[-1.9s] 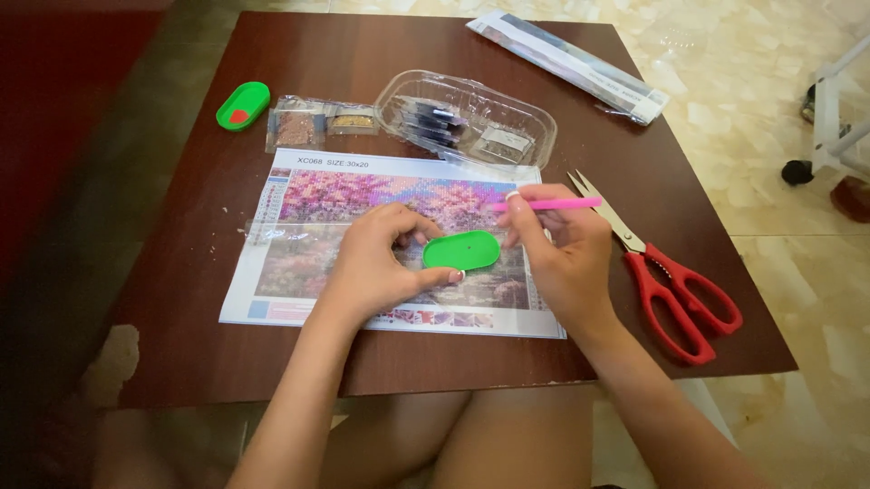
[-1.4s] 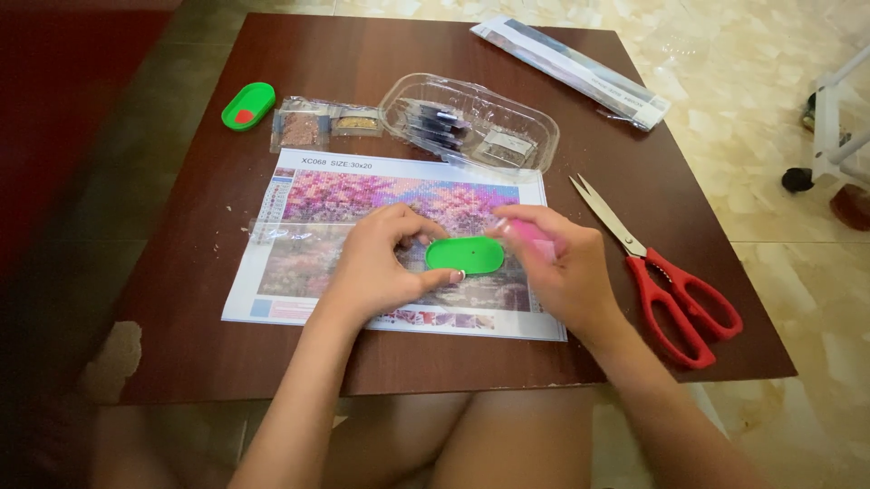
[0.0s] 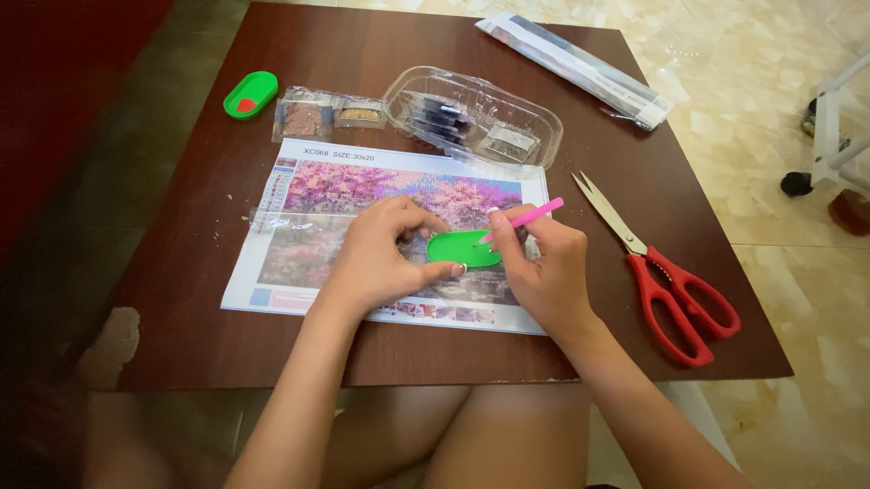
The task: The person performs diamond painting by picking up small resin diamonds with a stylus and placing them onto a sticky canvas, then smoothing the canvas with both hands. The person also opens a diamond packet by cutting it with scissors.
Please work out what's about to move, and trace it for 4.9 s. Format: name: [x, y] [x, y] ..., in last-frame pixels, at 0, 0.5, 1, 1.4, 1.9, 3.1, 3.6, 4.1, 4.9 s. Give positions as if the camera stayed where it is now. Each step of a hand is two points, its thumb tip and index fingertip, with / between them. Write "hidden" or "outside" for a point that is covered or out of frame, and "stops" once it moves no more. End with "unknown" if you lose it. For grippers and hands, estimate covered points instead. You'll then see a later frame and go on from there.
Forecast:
pink stylus pen: [521, 220] [554, 187] [543, 188] [542, 187] [548, 186] [551, 192] [545, 198] [537, 200] [527, 203]
right hand: [494, 215]/[488, 235] [531, 175]/[517, 200] [518, 178]/[511, 200] [515, 178]/[509, 201] [525, 174]/[513, 199] [526, 179]/[518, 201] [517, 187]/[510, 209] [507, 194]/[500, 210] [498, 202]/[492, 215]

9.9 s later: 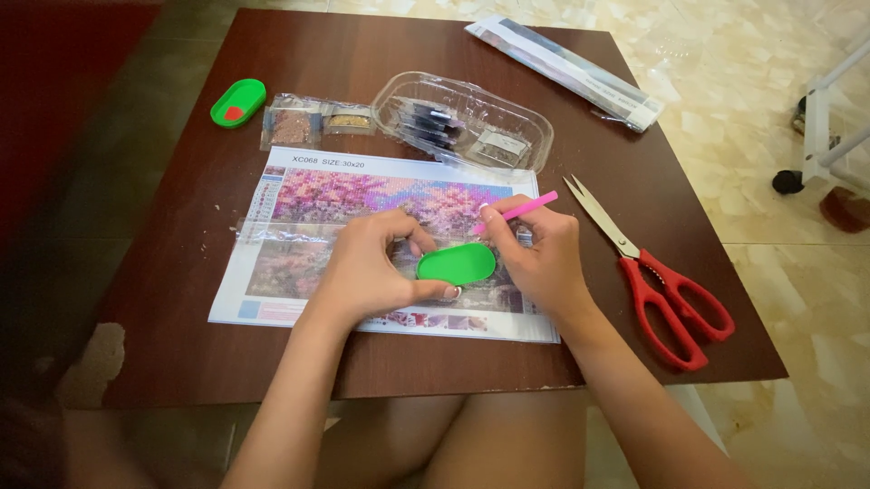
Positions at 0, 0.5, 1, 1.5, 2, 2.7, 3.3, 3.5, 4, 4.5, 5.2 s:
pink stylus pen: [517, 212] [529, 206] [515, 212] [516, 213] [517, 213] [521, 211] [518, 212] [519, 211] [517, 213] [517, 212] [499, 250]
right hand: [488, 211]/[481, 226] [503, 203]/[493, 214] [488, 210]/[481, 223] [490, 211]/[483, 224] [491, 210]/[483, 225] [494, 206]/[486, 221] [490, 208]/[483, 219] [491, 208]/[484, 221] [489, 210]/[482, 222] [486, 208]/[480, 228] [484, 247]/[461, 228]

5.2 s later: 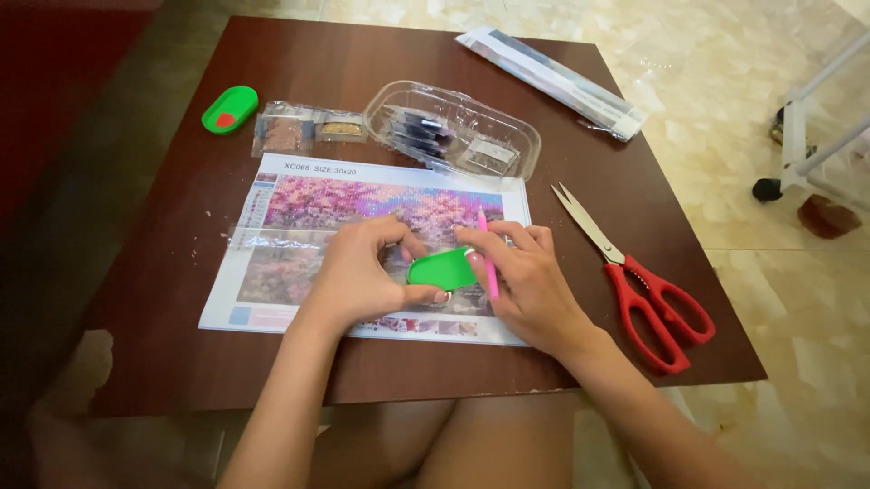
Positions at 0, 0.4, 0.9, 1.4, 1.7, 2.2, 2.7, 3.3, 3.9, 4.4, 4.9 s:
empty green oval tray: [446, 269] [445, 271] [441, 283] [558, 262] [553, 276] stops
pink stylus pen: [488, 254] [484, 259] [486, 269] [629, 262] [613, 279] [581, 201] [521, 202] stops
diamond painting canvas with clear film: [379, 251] [379, 251] [379, 251] [379, 251] [379, 251] [379, 251] [379, 251] [379, 251] [379, 242] [372, 235] [376, 242]
left hand: [435, 301]/[422, 262] [432, 298]/[421, 261] [435, 300]/[426, 260] [428, 273]/[422, 248] [419, 270]/[417, 251] [412, 271]/[415, 258] [412, 262]/[404, 261] [416, 305]/[407, 302] [403, 276]/[396, 213] [397, 294]/[400, 302] [416, 284]/[387, 237]
right hand: [474, 251]/[452, 233] [472, 257]/[449, 242] [456, 295]/[458, 263] [559, 269]/[597, 236] [584, 273]/[603, 253] [599, 206]/[568, 184] [419, 396]/[412, 338] [441, 249]/[449, 200] [429, 336]/[424, 299] [418, 261]/[410, 213] [469, 222]/[466, 206]

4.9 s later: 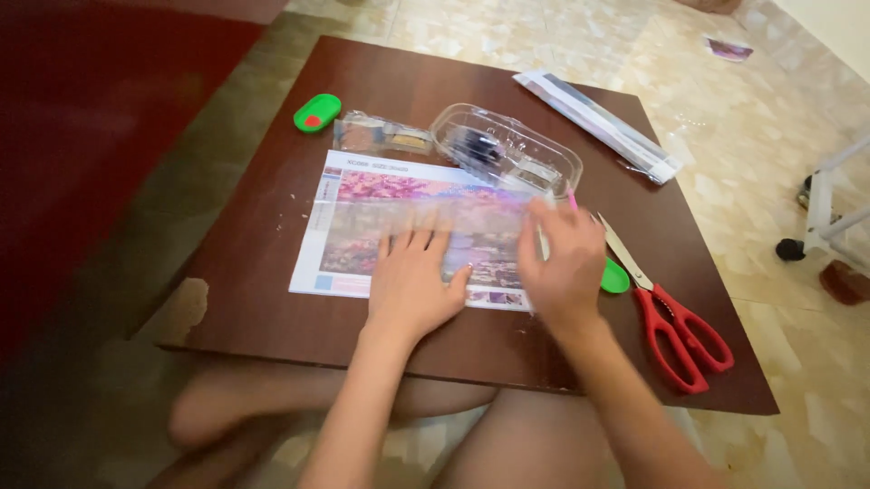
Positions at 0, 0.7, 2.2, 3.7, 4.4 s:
diamond painting canvas with clear film: [435, 234] [438, 249] [442, 243] stops
left hand: [473, 269]/[449, 228] [451, 253]/[437, 213] [367, 199]/[365, 173] stops
right hand: [524, 222]/[523, 208] [555, 192]/[553, 213] [497, 228]/[514, 193] [497, 233]/[521, 209] [506, 234]/[535, 213]

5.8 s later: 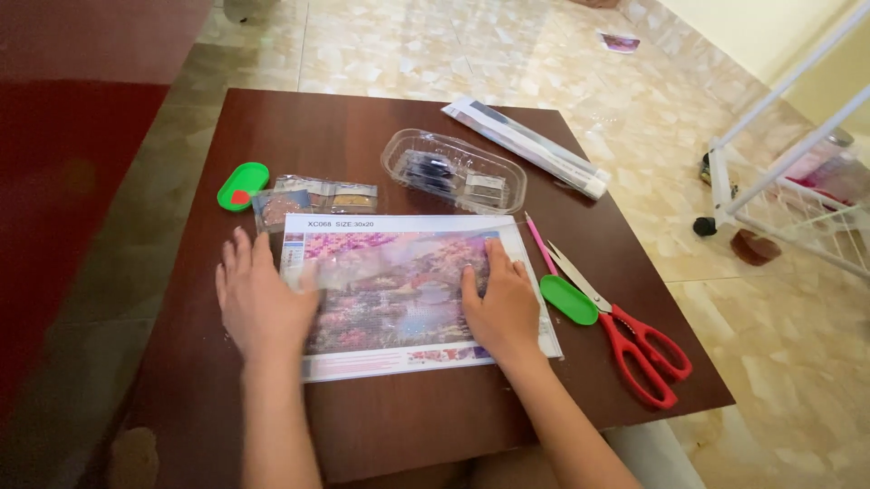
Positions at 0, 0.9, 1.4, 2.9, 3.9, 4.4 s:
left hand: [313, 269]/[263, 238] [464, 298]/[461, 273] [453, 305]/[448, 265] [414, 278]/[393, 239] [424, 279]/[390, 235] [414, 261]/[378, 232]
right hand: [466, 274]/[488, 245] [465, 272]/[488, 244] [466, 308]/[474, 278] [419, 279]/[421, 254] [435, 259]/[477, 235] [433, 255]/[477, 232]

